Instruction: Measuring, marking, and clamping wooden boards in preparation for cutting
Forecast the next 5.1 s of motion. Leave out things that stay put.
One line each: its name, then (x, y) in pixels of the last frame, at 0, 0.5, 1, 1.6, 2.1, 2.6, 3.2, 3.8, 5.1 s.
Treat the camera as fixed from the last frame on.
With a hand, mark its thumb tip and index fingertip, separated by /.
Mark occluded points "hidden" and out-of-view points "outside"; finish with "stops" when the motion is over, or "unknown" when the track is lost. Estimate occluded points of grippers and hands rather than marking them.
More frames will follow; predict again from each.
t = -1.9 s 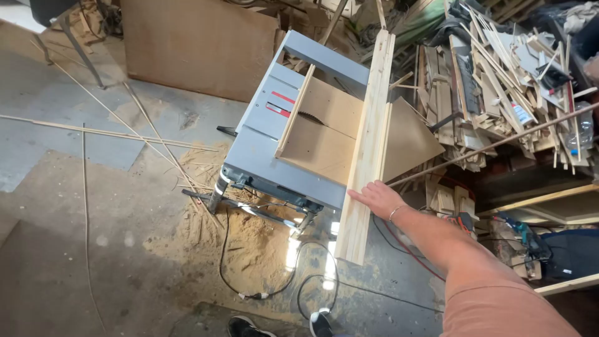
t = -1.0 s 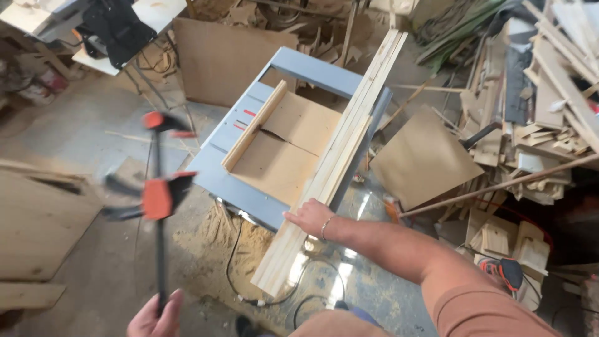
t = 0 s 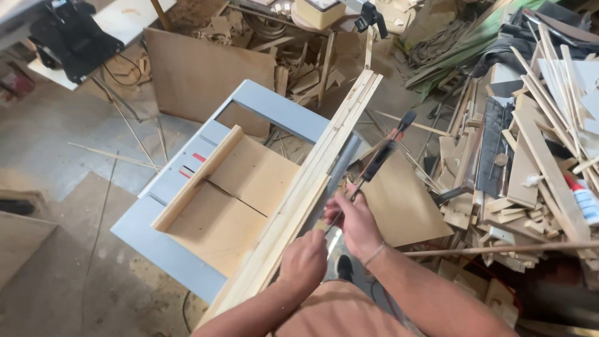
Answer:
black and orange bar clamp: (373, 167) (365, 158) (359, 150) (368, 143) (360, 158) (355, 160) (354, 156) (358, 155) (361, 158)
left hand: (316, 246)/(318, 247) (331, 130)/(302, 117) (318, 118)/(323, 125) (305, 112)/(311, 119) (307, 130)/(306, 129) (305, 135)/(302, 139) (304, 136)/(300, 141) (308, 135)/(304, 138) (322, 123)/(316, 124)
right hand: (337, 192)/(344, 195) (382, 174)/(374, 185) (396, 130)/(360, 122) (387, 120)/(366, 125) (374, 136)/(359, 134) (366, 140)/(351, 136) (365, 139)/(346, 133) (368, 133)/(354, 131) (386, 111)/(364, 135)

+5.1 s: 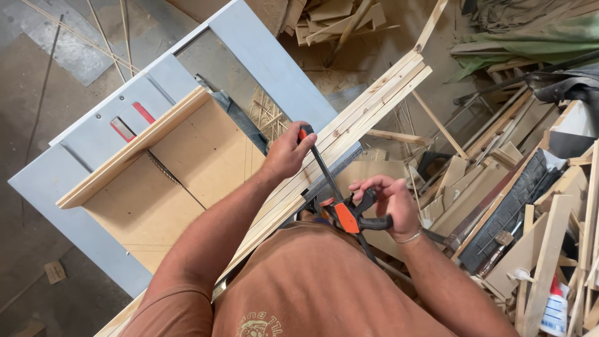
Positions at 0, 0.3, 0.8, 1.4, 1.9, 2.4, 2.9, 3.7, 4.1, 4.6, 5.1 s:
black and orange bar clamp: (345, 217) (354, 217) (360, 214) (335, 200) (329, 202) (321, 199) (317, 203) (325, 203) stops
bundle of long pine strips: (279, 198) (279, 198) (279, 198) (279, 198) (279, 198) (255, 214) (261, 212) (269, 219) (268, 219) (268, 218) (266, 224)
left hand: (315, 138)/(310, 129) (317, 137)/(313, 130) (329, 143)/(325, 139) (302, 145)/(298, 132) (293, 160)/(282, 142) (291, 223)/(270, 179) (290, 222)/(271, 180) (291, 222)/(272, 181) stops
right hand: (407, 177)/(363, 188) (388, 203)/(373, 182) (400, 192)/(389, 194) (356, 191)/(352, 169) (343, 196)/(337, 177) (333, 187)/(328, 190) (336, 199)/(326, 197) (345, 197)/(333, 201) (343, 195)/(338, 192) (348, 193)/(335, 187) (348, 189)/(336, 195)

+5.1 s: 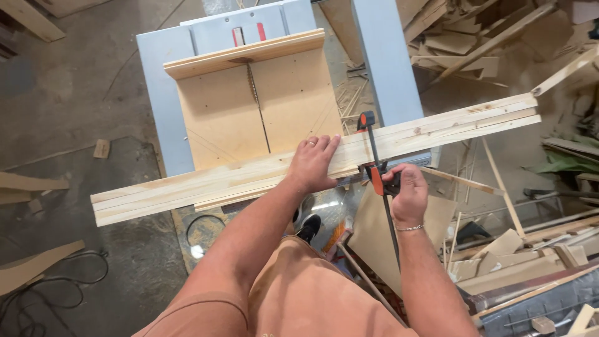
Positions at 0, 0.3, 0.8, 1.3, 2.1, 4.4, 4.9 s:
bundle of long pine strips: (318, 161) (314, 161) (314, 161) (325, 166) (239, 178) hidden (137, 197)
left hand: (334, 183)/(338, 138) (334, 183)/(338, 137) (333, 182)/(337, 136) (324, 192)/(311, 147) (117, 196)/(123, 192) outside outside
right hand: (411, 168)/(394, 171) (390, 172)/(384, 161) (403, 165)/(383, 172) (332, 198)/(345, 175) (166, 213)/(143, 183) unknown

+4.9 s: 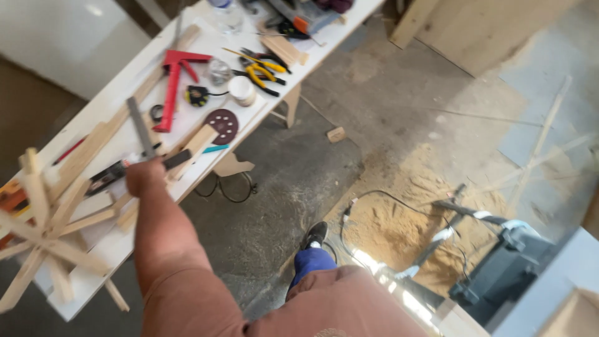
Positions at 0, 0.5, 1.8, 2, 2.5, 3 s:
bundle of long pine strips: (461, 320) outside outside outside outside (464, 328)
metal try square: (148, 145) (418, 286) (447, 299) (447, 296) (307, 222) (143, 159)
left hand: (159, 158)/(143, 171) (226, 160)/(219, 153) (426, 305)/(424, 312) (426, 304)/(425, 310) (302, 232)/(304, 232) (154, 173)/(158, 172)
right hand: outside/(488, 324) outside/(496, 333) outside/(499, 333) outside/(497, 333) outside (499, 331)/outside

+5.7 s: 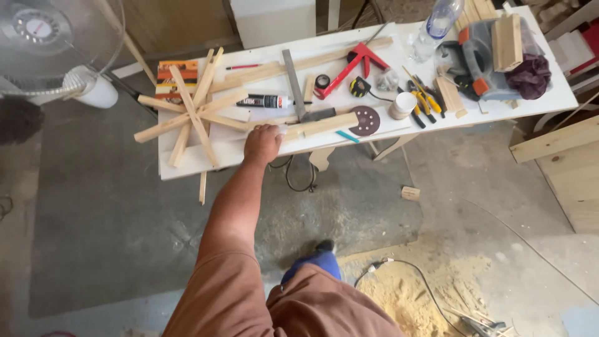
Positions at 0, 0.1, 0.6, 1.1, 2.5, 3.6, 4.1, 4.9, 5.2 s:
black and yellow tape measure: (359, 87) (359, 87) (359, 87) (359, 87) (359, 87) (359, 87) (364, 84) (438, 334) outside
red pencil: hidden hidden hidden hidden (305, 128) (348, 164) (377, 224) outside outside
left hand: (280, 138)/(277, 132) (282, 131)/(282, 132) (290, 122)/(290, 128) (289, 126)/(291, 134) (298, 128)/(296, 132) (315, 154)/(316, 158) (360, 86)/(365, 81) outside/(479, 334) outside
right hand: (435, 327)/(438, 324) (426, 311)/(430, 310) (369, 205)/(372, 206) (340, 150)/(343, 154) (317, 132)/(321, 118) (346, 163)/(359, 176) (372, 241)/(368, 251) outside outside

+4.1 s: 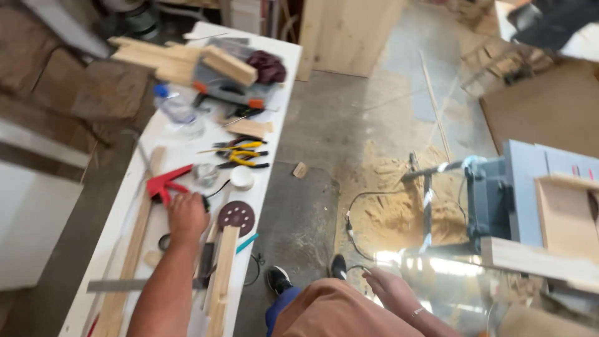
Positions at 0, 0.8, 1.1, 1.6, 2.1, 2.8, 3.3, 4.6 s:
black and yellow tape measure: (199, 203) (472, 294) (552, 310) (597, 303) outside outside outside outside
red pencil: (359, 276) (499, 286) (588, 318) outside outside outside outside outside
left hand: (201, 210)/(197, 203) (490, 321)/(490, 273) (567, 334)/(584, 286) outside outside outside outside (511, 223)/(510, 226)
right hand: (366, 278)/(372, 285) (505, 295)/(489, 273) (572, 319)/(562, 321) outside outside outside outside outside

